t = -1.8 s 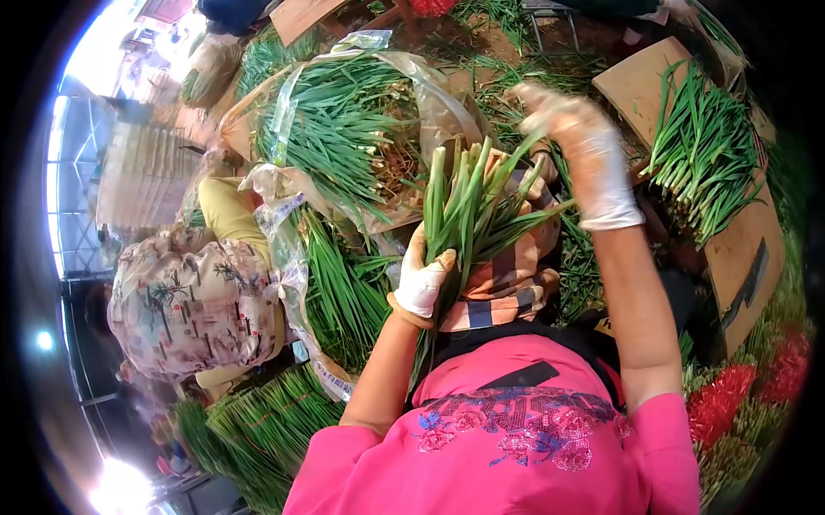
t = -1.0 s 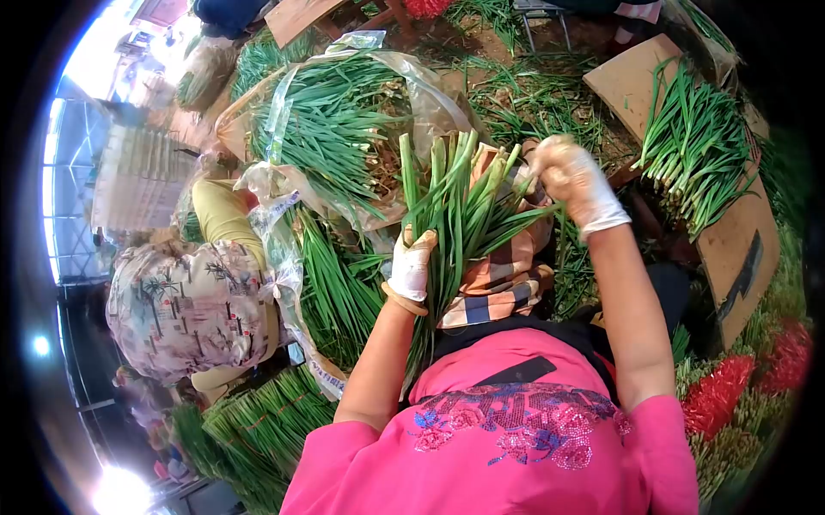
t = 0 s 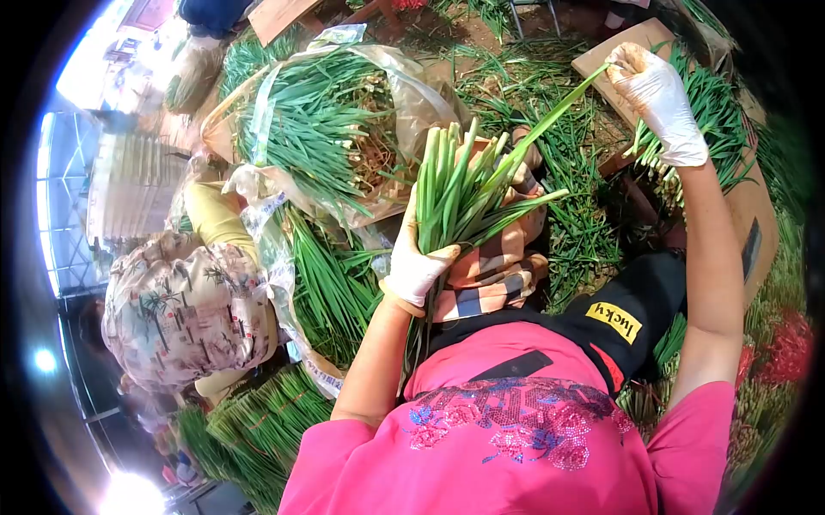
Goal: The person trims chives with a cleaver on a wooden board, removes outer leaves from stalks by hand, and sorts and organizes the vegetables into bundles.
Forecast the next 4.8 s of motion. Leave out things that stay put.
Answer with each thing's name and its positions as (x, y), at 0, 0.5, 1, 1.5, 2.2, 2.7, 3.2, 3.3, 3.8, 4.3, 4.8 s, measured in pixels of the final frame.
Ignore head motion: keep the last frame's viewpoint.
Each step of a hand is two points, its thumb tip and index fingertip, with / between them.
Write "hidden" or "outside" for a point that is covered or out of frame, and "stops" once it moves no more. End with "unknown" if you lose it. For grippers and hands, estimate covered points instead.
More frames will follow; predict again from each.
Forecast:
large bunch of green chives: (458, 212) (440, 213) (452, 209) (464, 216) (466, 268) (466, 268) (480, 268) (482, 259) (484, 271) (475, 269) (543, 199)
small bunch of green chives: hidden hidden hidden hidden hidden hidden hidden hidden (449, 233) (444, 244) (339, 271)
left hand: (458, 250)/(422, 190) (434, 237)/(419, 206) (441, 241)/(424, 205) (462, 248)/(436, 198) (498, 279)/(488, 221) (454, 222)/(454, 215) (511, 247)/(507, 210) (494, 225)/(492, 208) (481, 199)/(483, 190) (478, 205)/(474, 201) (328, 196)/(331, 184)
right hand: (611, 64)/(612, 59) (553, 137)/(567, 123) (545, 102)/(543, 94) (754, 71)/(745, 54) (511, 180)/(499, 192) (624, 232)/(629, 222) (549, 220)/(543, 210) (549, 223)/(542, 209) (555, 224)/(545, 216) (541, 205)/(529, 201) (675, 111)/(649, 99)

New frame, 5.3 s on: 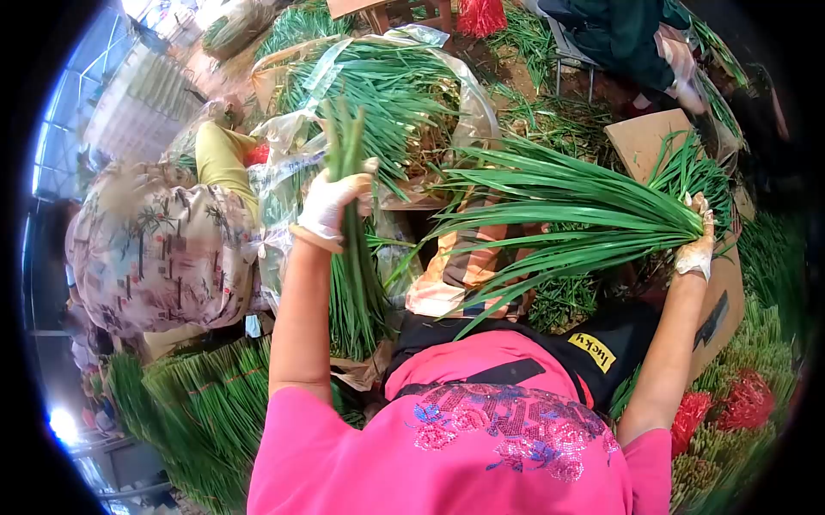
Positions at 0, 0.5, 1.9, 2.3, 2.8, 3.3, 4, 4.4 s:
large bunch of green chives: (586, 212) (594, 218) (591, 216) (603, 274) (614, 278) (600, 280) (624, 267) (623, 273)
small bunch of green chives: (351, 251) (413, 254) (437, 283) (362, 269) (507, 266) (488, 223) (519, 215) (557, 195)
left hand: (370, 176)/(371, 168) (497, 207)/(496, 183) (532, 295)/(534, 281) (379, 212)/(378, 199) (523, 294)/(532, 263) (512, 242)/(515, 232) (535, 244)/(542, 218) (561, 215)/(565, 202)
right hand: (709, 211)/(701, 196) (704, 217)/(698, 201) (708, 246)/(703, 243) (736, 277)/(733, 275) (744, 273)/(742, 275) (739, 263)/(731, 273) (750, 272)/(740, 282) (743, 269)/(734, 277)

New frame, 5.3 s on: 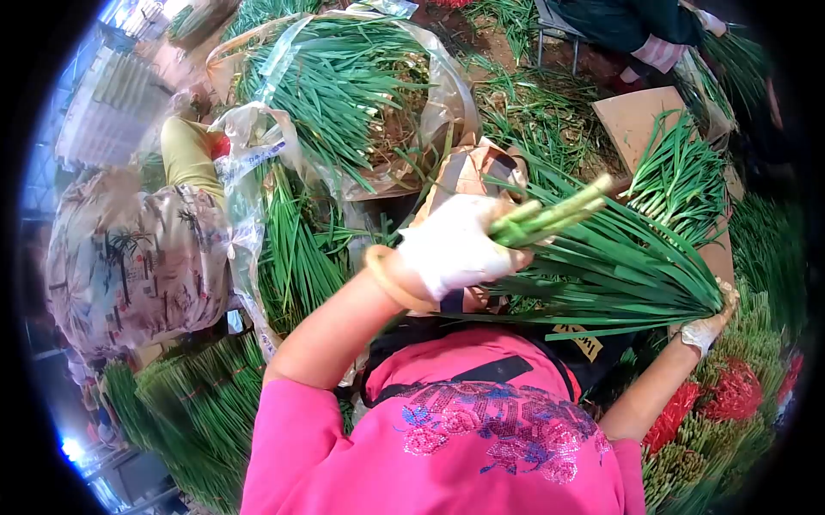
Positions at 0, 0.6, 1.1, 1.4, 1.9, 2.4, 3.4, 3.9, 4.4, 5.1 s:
large bunch of green chives: (612, 264) (624, 237) (617, 230) (637, 211) (623, 201) hidden hidden hidden hidden hidden
small bunch of green chives: (509, 232) (396, 225) (437, 255) (411, 240) (439, 273) (473, 271) (568, 265) (551, 279) (531, 264) (605, 256)
left hand: (522, 261)/(534, 227) (448, 185)/(450, 168) (562, 275)/(557, 258) (476, 199)/(478, 187) (545, 300)/(543, 293) unknown
right hand: (727, 290)/(725, 291) (749, 294)/(745, 292) (738, 274)/(736, 276) (740, 280)/(736, 275) (744, 266)/(743, 261) unknown

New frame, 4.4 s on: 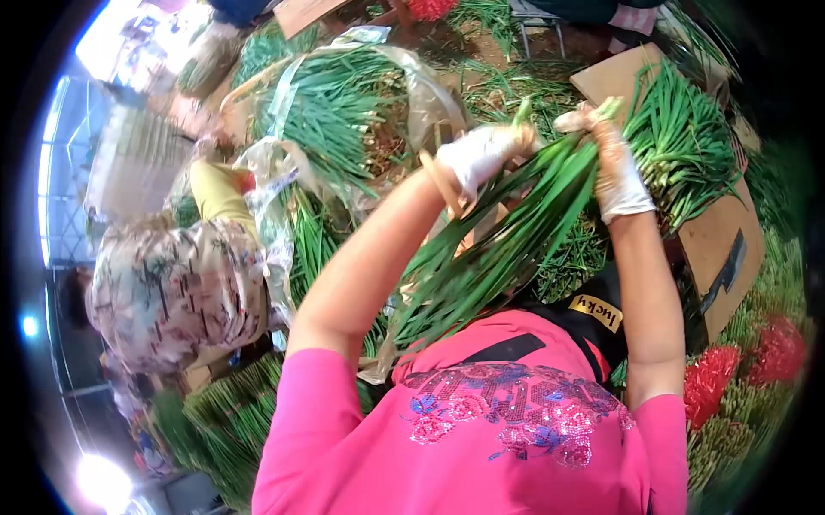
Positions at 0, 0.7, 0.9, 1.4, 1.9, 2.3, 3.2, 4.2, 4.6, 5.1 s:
small bunch of green chives: (509, 232) (605, 223) (644, 244) (658, 292) (636, 342) (626, 339) (621, 346) (566, 211) (558, 193) (535, 192)
left hand: (538, 138)/(542, 163) (459, 236)/(459, 245) (404, 173)/(417, 170) (605, 272)/(617, 252) (455, 59)/(460, 24) (652, 318)/(653, 297) (760, 120)/(752, 195) (531, 79)/(556, 57) (524, 89)/(531, 82) (461, 108)/(465, 110)
right hand: (580, 110)/(567, 116) (759, 185)/(750, 178) (780, 255)/(772, 240) (780, 318)/(772, 305) (757, 327)/(753, 321) (744, 303)/(739, 286) (645, 275)/(645, 268) (619, 246)/(618, 244) (616, 187)/(625, 193) (642, 222)/(643, 219)

